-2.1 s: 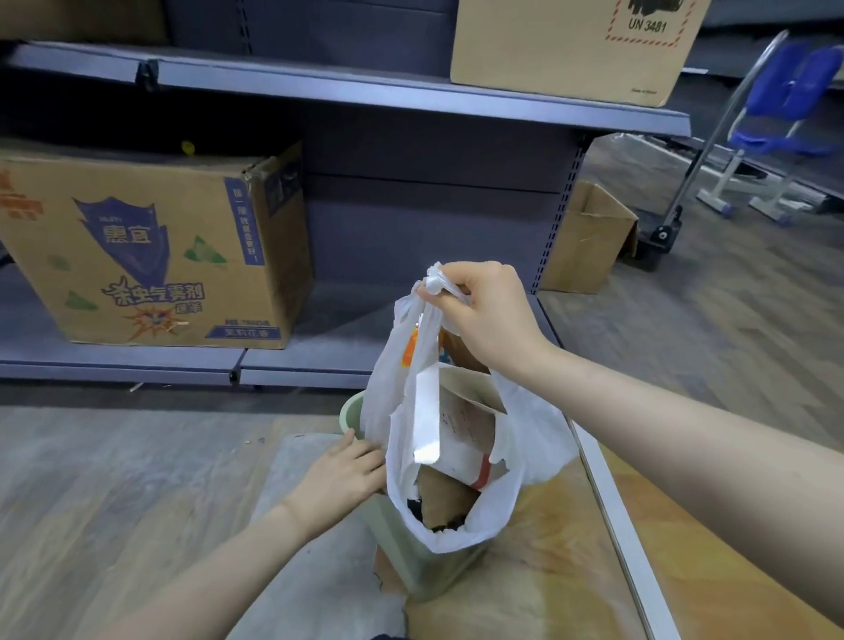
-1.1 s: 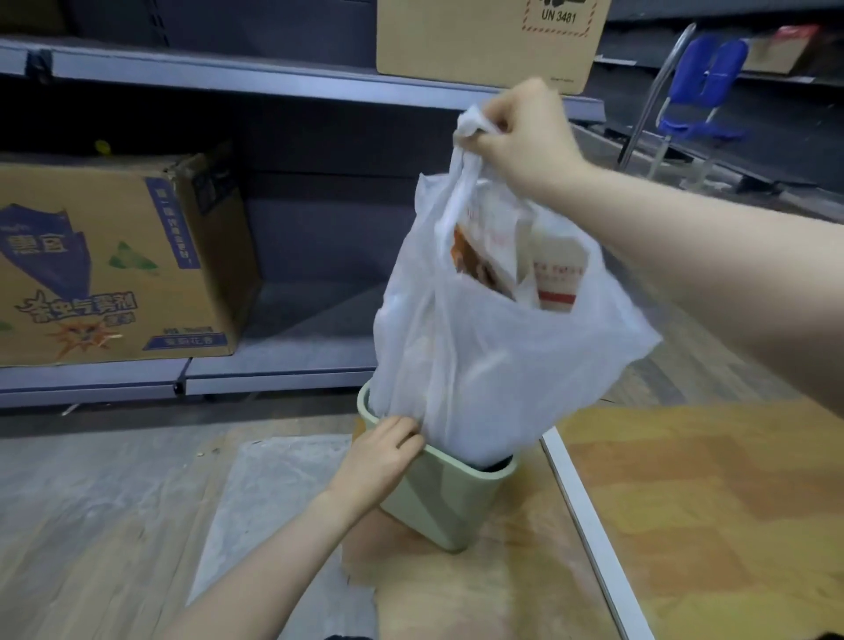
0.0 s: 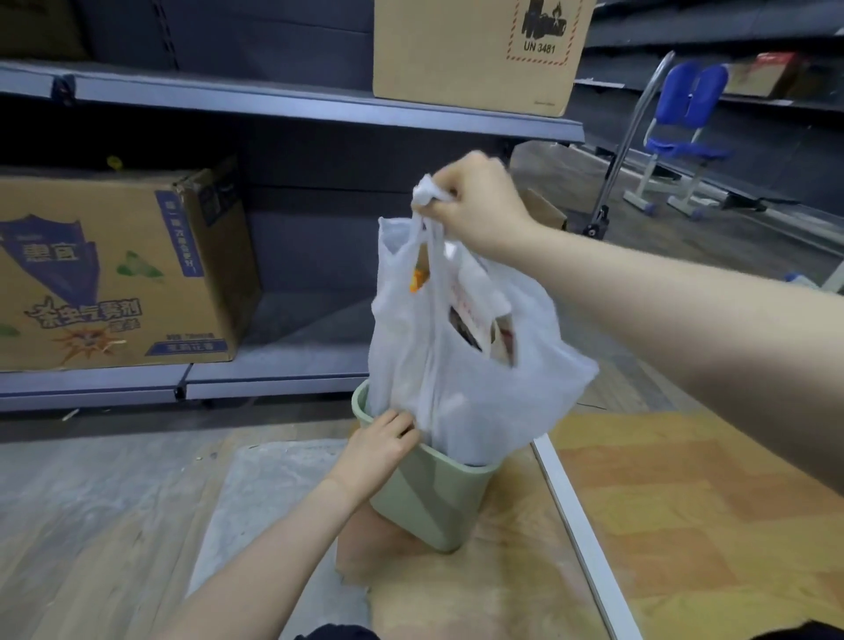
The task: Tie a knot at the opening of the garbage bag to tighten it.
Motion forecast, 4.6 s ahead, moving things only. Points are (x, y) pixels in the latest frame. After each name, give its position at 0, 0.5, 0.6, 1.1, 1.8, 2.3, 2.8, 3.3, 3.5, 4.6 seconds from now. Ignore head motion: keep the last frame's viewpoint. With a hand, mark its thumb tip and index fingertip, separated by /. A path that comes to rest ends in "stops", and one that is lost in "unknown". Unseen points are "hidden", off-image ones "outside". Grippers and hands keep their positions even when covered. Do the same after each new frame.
white plastic garbage bag: (464, 346) (463, 335) (459, 347) (454, 359) (465, 351) (464, 362) (457, 368) (444, 373) (446, 374) (477, 362)
left hand: (390, 469)/(399, 456) (400, 467)/(401, 455) (399, 462)/(398, 454) (418, 261)/(415, 274) (417, 270)/(436, 267) (420, 271)/(436, 260) (409, 301)/(415, 305) (403, 308)/(422, 296) (403, 332)/(417, 337) (468, 359)/(457, 285)
right hand: (418, 181)/(444, 201) (417, 172)/(457, 187) (410, 186)/(448, 206) (387, 200)/(387, 218) (420, 206)/(433, 201) (411, 250)/(413, 262) (422, 264)/(411, 295) (440, 254)/(421, 265) (436, 264)/(418, 277) (451, 265)/(435, 270)

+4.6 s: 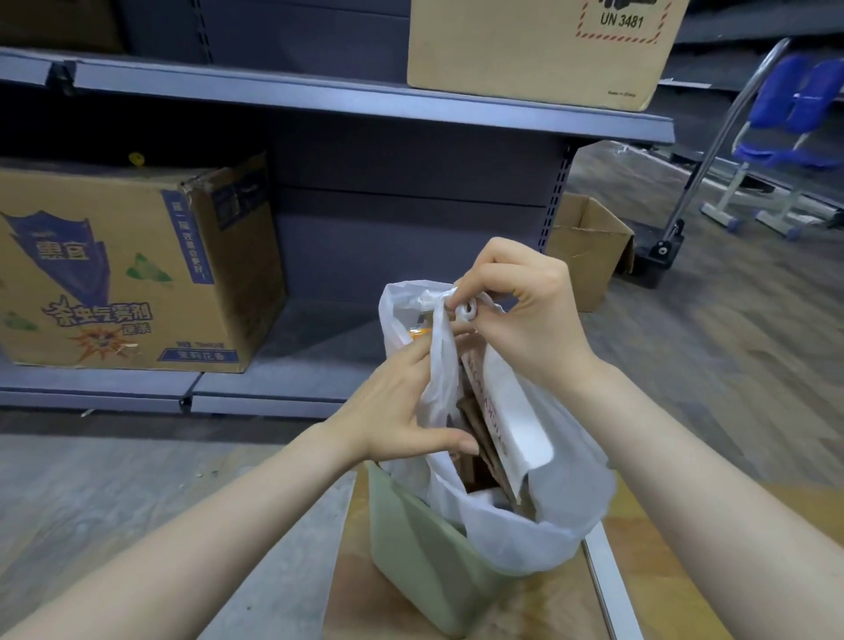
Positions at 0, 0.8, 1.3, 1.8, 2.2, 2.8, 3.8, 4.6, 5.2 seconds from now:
white plastic garbage bag: (501, 442) (490, 426) (459, 455) (454, 462) (438, 465) (446, 467) (434, 466) (468, 436) (473, 443)
left hand: (488, 438)/(484, 328) (460, 441)/(430, 411) (397, 381)/(422, 384) (376, 338)/(420, 345) (374, 334)/(367, 324) (311, 339)/(318, 344) (380, 433)/(354, 432) (370, 268)/(385, 283) (405, 293)/(393, 302)
right hand: (477, 302)/(454, 308) (454, 317)/(434, 325) (403, 328)/(397, 312) (415, 330)/(390, 335) (402, 326)/(385, 335) (487, 391)/(489, 413) (458, 477)/(471, 457) (555, 264)/(549, 272) (527, 264)/(527, 282)

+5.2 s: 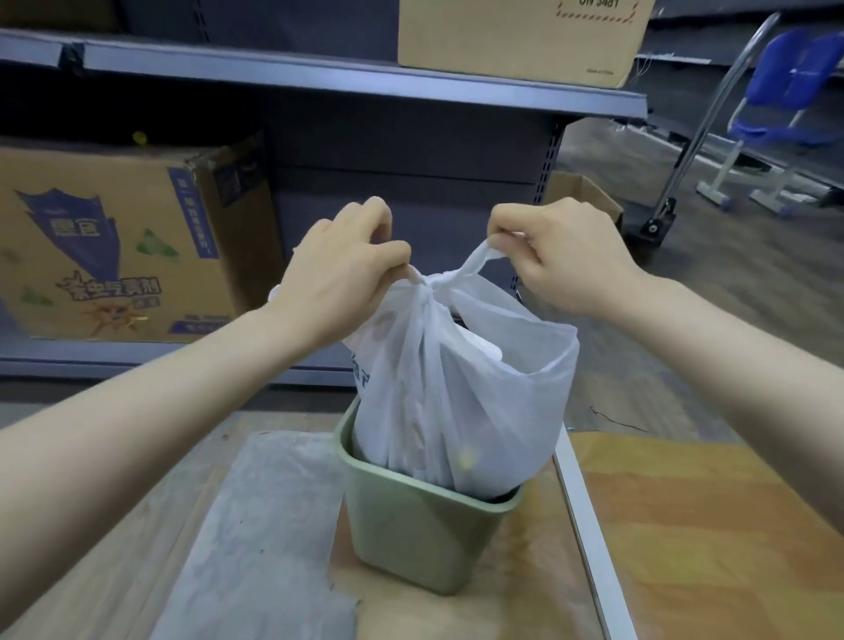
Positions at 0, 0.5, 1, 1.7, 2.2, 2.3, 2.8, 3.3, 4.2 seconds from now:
white plastic garbage bag: (455, 383) (427, 411) (421, 419) (419, 419) (411, 425) (412, 427) (412, 433) (406, 444) (406, 445)
left hand: (395, 254)/(385, 263) (317, 335)/(310, 362) (312, 386)/(285, 406) (310, 390)/(308, 383) (339, 376)/(303, 389) (337, 380)/(304, 396) (349, 384)/(301, 395) (377, 380)/(383, 372) (371, 355)/(379, 360)
right hand: (501, 227)/(502, 244) (545, 323)/(521, 354) (549, 381)/(532, 401) (484, 411)/(470, 404) (467, 356)/(468, 376) (485, 352)/(457, 363) (452, 369)/(479, 391) (401, 351)/(401, 384) (386, 341)/(381, 352)

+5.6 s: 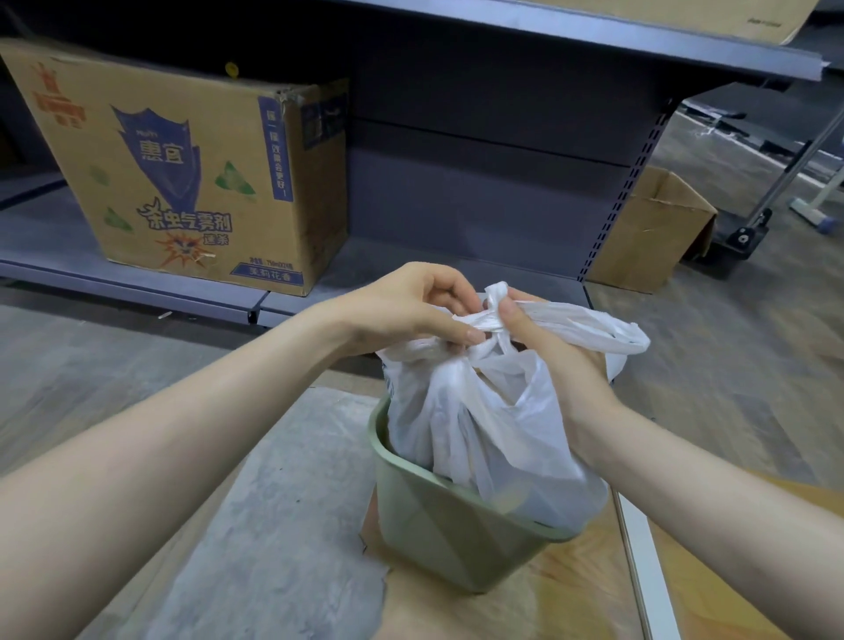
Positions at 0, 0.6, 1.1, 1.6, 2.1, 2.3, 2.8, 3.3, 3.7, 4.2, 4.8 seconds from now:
left hand: (481, 342)/(478, 321) (466, 335)/(476, 334) (463, 328)/(460, 307) (466, 328)/(457, 299) (452, 334)/(480, 322) (452, 341)/(482, 325) (464, 336)/(471, 335) (470, 328)/(476, 325) (448, 324)/(458, 319) (393, 328)/(413, 324) (385, 313)/(390, 328)
right hand: (499, 297)/(463, 322) (474, 312)/(458, 303) (443, 335)/(438, 327) (462, 345)/(475, 346) (474, 339)/(490, 343) unknown

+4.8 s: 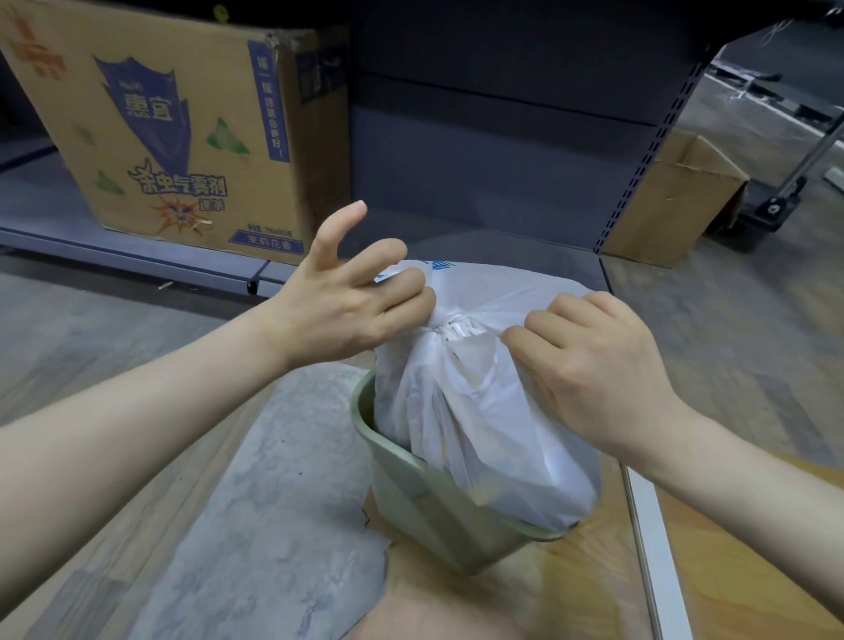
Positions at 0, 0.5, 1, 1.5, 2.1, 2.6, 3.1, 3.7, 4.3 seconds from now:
left hand: (384, 278)/(389, 294) (389, 282)/(397, 301) (379, 281)/(385, 295) (388, 289)/(396, 307) (457, 335)/(460, 286) (484, 409)/(434, 414) (395, 290)/(401, 298) (397, 280)/(403, 302) (426, 296)/(408, 272)
right hand: (561, 333)/(544, 352) (561, 342)/(546, 374) (519, 352)/(525, 368) (497, 335)/(485, 343) (512, 346)/(501, 345) (521, 326)/(513, 329) (494, 361)/(502, 362) (517, 366)/(526, 380) (455, 347)/(426, 322)

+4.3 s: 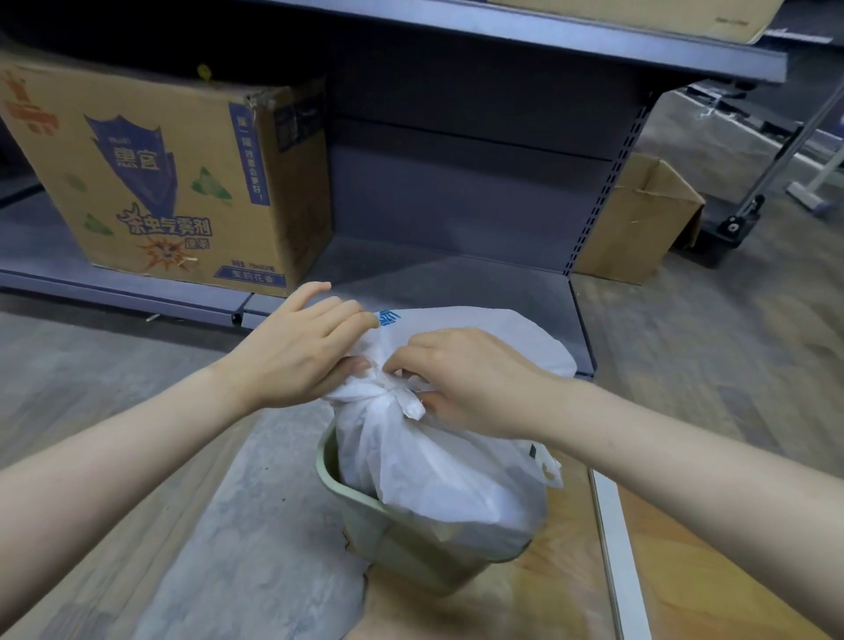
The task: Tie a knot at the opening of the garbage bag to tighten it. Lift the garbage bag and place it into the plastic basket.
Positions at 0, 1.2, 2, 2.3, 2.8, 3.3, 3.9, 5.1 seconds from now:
white plastic garbage bag: (442, 429) outside hidden hidden hidden hidden hidden hidden
left hand: (379, 346)/(367, 322) outside unknown
right hand: (408, 389)/(385, 365) outside unknown

